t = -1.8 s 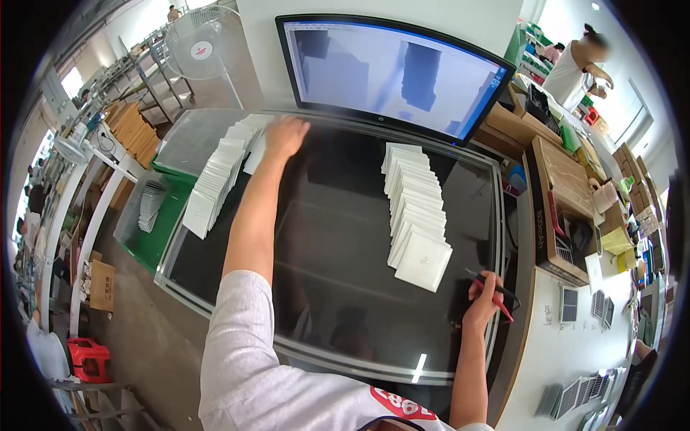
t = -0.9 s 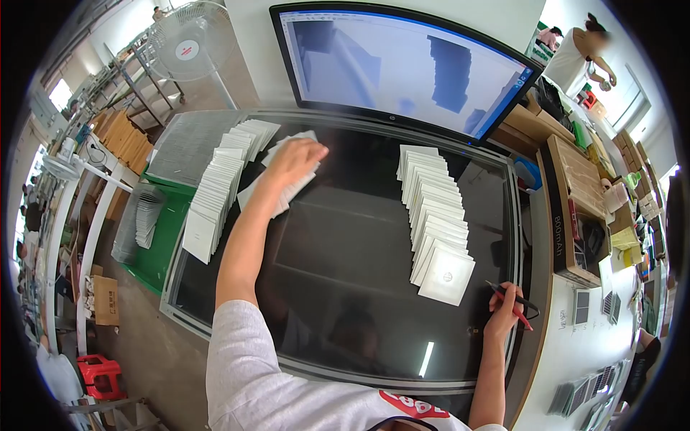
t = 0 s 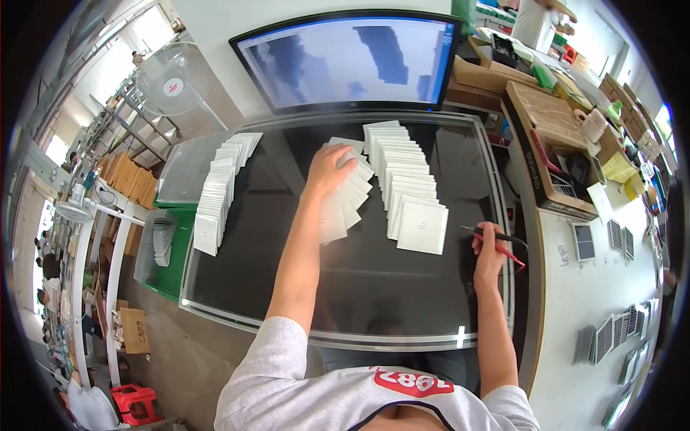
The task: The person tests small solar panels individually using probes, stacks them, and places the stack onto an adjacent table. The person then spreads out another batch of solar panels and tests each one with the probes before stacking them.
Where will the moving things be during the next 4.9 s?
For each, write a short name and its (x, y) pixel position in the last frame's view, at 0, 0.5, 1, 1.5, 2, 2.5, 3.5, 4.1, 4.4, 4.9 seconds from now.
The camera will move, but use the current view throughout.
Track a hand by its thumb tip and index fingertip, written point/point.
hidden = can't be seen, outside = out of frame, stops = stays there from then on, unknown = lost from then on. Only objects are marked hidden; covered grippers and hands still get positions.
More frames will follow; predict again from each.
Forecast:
red and black test probes: (495, 241) (499, 242) (501, 233) (499, 235) (480, 239) (479, 235) (491, 225) (475, 230) (475, 230) (489, 224)
fanned batch of solar panels: (345, 189) (359, 201) stops
small white-backed solar panel: (423, 227) (423, 227) (437, 191) (449, 227) (446, 240) (447, 242) (441, 288) (441, 288) (441, 288) hidden
small white-backed solar panel: hidden hidden hidden (436, 200) (436, 200) (436, 200) (437, 205) (442, 238) (441, 238) (438, 286)
left hand: (354, 162)/(348, 148) (427, 248)/(439, 208) (454, 216)/(456, 179) (455, 253)/(463, 207) (451, 265)/(454, 222) (450, 266)/(453, 223) (435, 229)/(436, 192) (442, 260)/(441, 225) (441, 259)/(441, 224) (444, 297)/(441, 258)
right hand: (488, 223)/(479, 227) (492, 224)/(482, 228) (500, 216)/(489, 218) (494, 220)/(485, 225) (465, 229)/(460, 233) (463, 226)/(458, 233) (482, 208)/(474, 213) (457, 222)/(454, 227) (456, 222)/(454, 229) (476, 210)/(470, 217)

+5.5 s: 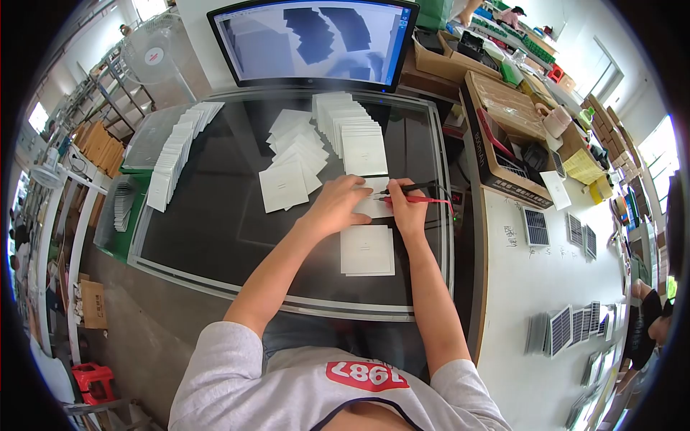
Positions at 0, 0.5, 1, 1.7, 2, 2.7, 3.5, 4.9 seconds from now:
red and black test probes: (412, 194) (411, 194) (426, 192) (429, 196) (422, 195) (415, 183) (429, 193) (404, 188)
small white-backed solar panel: (372, 197) (371, 198) (370, 251) (370, 251) (370, 251) (370, 251) hidden hidden
small white-backed solar panel: (364, 154) (364, 154) (364, 154) (382, 201) (383, 196) (379, 195) (370, 243) (370, 243)
small white-backed solar panel: hidden hidden hidden (361, 150) (361, 150) (361, 150) (362, 150) (371, 193)
left hand: (364, 221)/(369, 192) (363, 222)/(371, 188) (365, 243)/(374, 215) (382, 202)/(390, 186) (373, 215)/(367, 190) (369, 218)/(375, 182) (362, 166)/(347, 134) (363, 215)/(370, 172)
right hand: (391, 181)/(389, 188) (393, 181)/(389, 188) (418, 174)/(409, 181) (421, 176)/(413, 182) (407, 179)/(402, 186) (399, 175)/(397, 182) (421, 175)/(413, 181) (385, 176)/(383, 183)

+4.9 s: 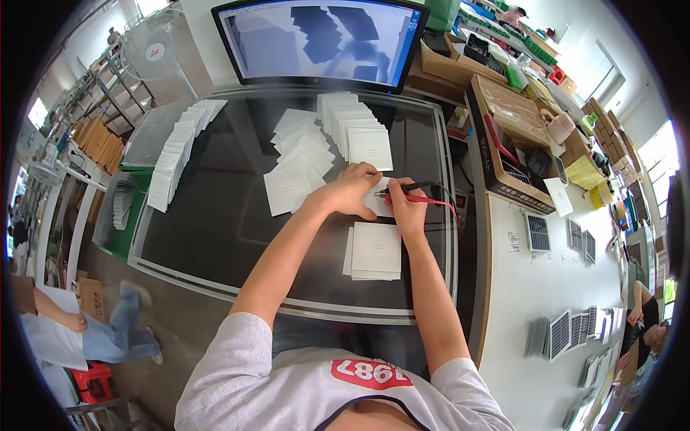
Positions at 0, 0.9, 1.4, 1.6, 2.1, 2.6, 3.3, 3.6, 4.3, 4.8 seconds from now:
red and black test probes: (411, 193) (434, 196) (435, 194) (430, 196) (419, 191) (416, 194) (434, 193) (431, 194) (419, 193) (417, 192)
small white-backed solar panel: (377, 197) (375, 250) (375, 250) (375, 250) (375, 250) (375, 250) hidden hidden hidden hidden
small white-backed solar panel: (370, 150) (370, 150) (363, 166) (380, 179) (380, 190) (380, 189) (376, 244) stops
small white-backed solar panel: hidden hidden hidden (369, 148) (369, 148) (369, 148) (369, 148) (371, 164) (383, 195) (382, 196)
left hand: (369, 219)/(377, 176) (386, 193)/(386, 157) (373, 147)/(375, 132) (360, 175)/(369, 158) (375, 218)/(380, 181) (378, 216)/(381, 181) (380, 188)/(378, 150) (384, 172)/(386, 138) (376, 215)/(383, 169) (375, 220)/(384, 178)
right hand: (392, 180)/(390, 187) (431, 178)/(419, 184) (434, 176)/(422, 182) (425, 177)/(416, 184) (404, 176)/(398, 183) (402, 178)/(397, 185) (432, 176)/(422, 180) (431, 176)/(421, 180) (405, 180)/(400, 187) (402, 179)/(397, 186)

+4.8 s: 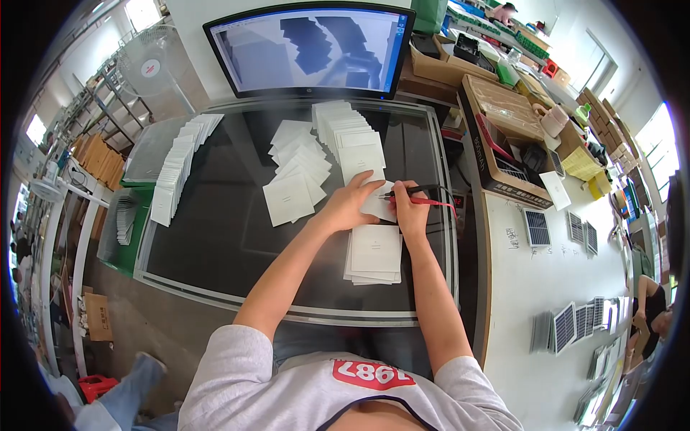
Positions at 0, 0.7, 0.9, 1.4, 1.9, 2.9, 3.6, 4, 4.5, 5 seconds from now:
red and black test probes: (413, 195) (429, 196) (430, 198) (415, 194) (430, 197) (416, 196) (429, 197) (429, 197) (418, 196) (415, 197)
small white-backed solar panel: (379, 201) (371, 257) (371, 257) (371, 257) (371, 257) hidden hidden hidden hidden hidden
small white-backed solar panel: (362, 162) (362, 162) (372, 176) (381, 199) (381, 199) (374, 256) (374, 256) hidden hidden hidden
small white-backed solar panel: hidden hidden (364, 149) (364, 149) (364, 149) (382, 198) (377, 199) (375, 261) stops
small white-backed solar panel: hidden hidden hidden hidden hidden (359, 151) (359, 151) (359, 151) (382, 199) (381, 199)
left hand: (374, 225)/(380, 183) (377, 220)/(373, 177) (372, 200)/(367, 166) (370, 225)/(374, 189) (371, 221)/(374, 189) (370, 220)/(372, 191) (370, 222)/(370, 190) (372, 222)/(369, 185) (372, 221)/(375, 191) (372, 222)/(377, 189)
right hand: (398, 183)/(393, 191) (427, 179)/(417, 185) (422, 179)/(412, 185) (398, 183)/(394, 193) (426, 179)/(416, 185) (400, 183)/(396, 191) (424, 179)/(416, 185) (425, 178)/(415, 184) (402, 184)/(398, 192) (397, 186)/(395, 194)

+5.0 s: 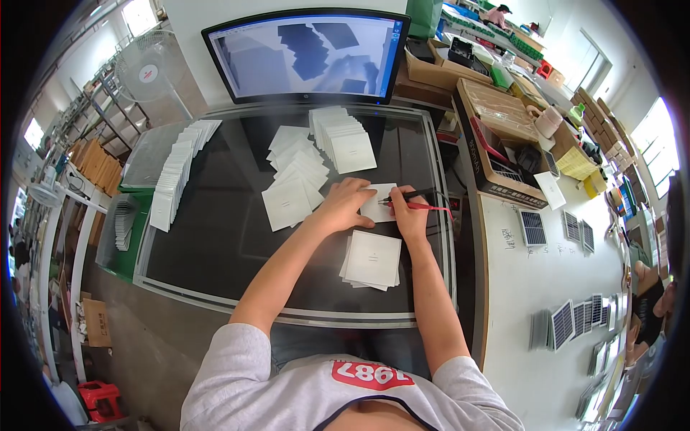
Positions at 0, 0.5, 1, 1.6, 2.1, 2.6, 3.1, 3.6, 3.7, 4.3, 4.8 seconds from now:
red and black test probes: (412, 200) (427, 200) (424, 200) (424, 201) (409, 201) (426, 201) (424, 201) (413, 200) (411, 199) (417, 201) (424, 199)
small white-backed solar panel: (378, 203) (379, 243) (374, 265) (374, 265) (374, 265) (374, 265) hidden hidden hidden hidden hidden
small white-backed solar panel: (354, 152) (354, 152) (368, 170) (368, 179) (373, 207) (372, 222) (373, 258) (367, 256) (367, 256) (367, 256) hidden
small white-backed solar panel: hidden hidden hidden hidden (368, 182) (368, 182) (368, 182) (381, 205) (378, 206) (377, 207) (368, 254)
left hand: (369, 225)/(374, 193) (366, 264)/(372, 225) (365, 198)/(361, 167) (360, 204)/(365, 171) (360, 227)/(373, 196) (353, 246)/(371, 209) (371, 293)/(403, 246) (368, 225)/(372, 194) (367, 225)/(372, 194) (365, 228)/(374, 196) (365, 240)/(367, 199)
right hand: (394, 190)/(392, 198) (423, 182)/(413, 188) (416, 182)/(408, 189) (411, 182)/(405, 188) (390, 191)/(387, 198) (422, 183)/(412, 188) (416, 184)/(408, 190) (397, 188)/(393, 196) (394, 189)/(391, 196) (403, 186)/(397, 195) (419, 183)/(409, 189)

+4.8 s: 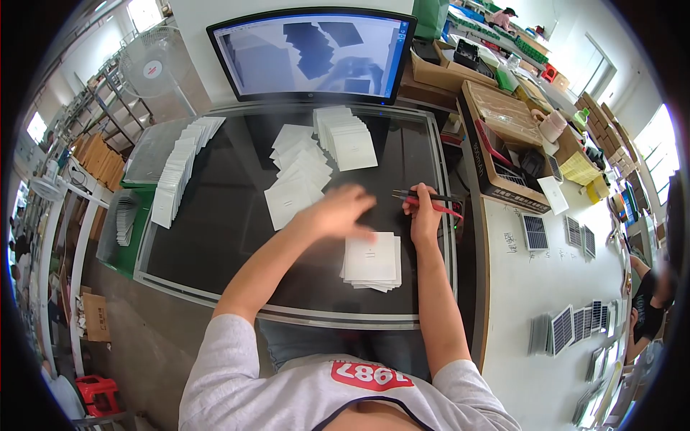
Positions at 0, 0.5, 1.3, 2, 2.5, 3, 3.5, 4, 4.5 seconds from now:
small white-backed solar panel: (356, 151) (384, 204) (382, 213) (373, 259) stops
small white-backed solar panel: hidden (354, 148) (354, 148) (375, 192) (382, 202) (382, 206) (381, 208) (378, 240) (350, 185)
left hand: (368, 241)/(370, 200) (369, 223)/(376, 200) (365, 235)/(370, 201) (364, 212)/(359, 195) (372, 221)/(364, 197) (370, 223)/(384, 189) (371, 225)/(383, 192) (372, 263)/(372, 218) (309, 162)/(378, 173)
right hand: (422, 184)/(413, 190) (404, 187)/(399, 195) (435, 185)/(425, 189) (417, 184)/(409, 191) (410, 186)/(404, 194) (397, 189)/(394, 196) (405, 188)/(399, 196) (425, 184)/(415, 189) (426, 184)/(416, 190)

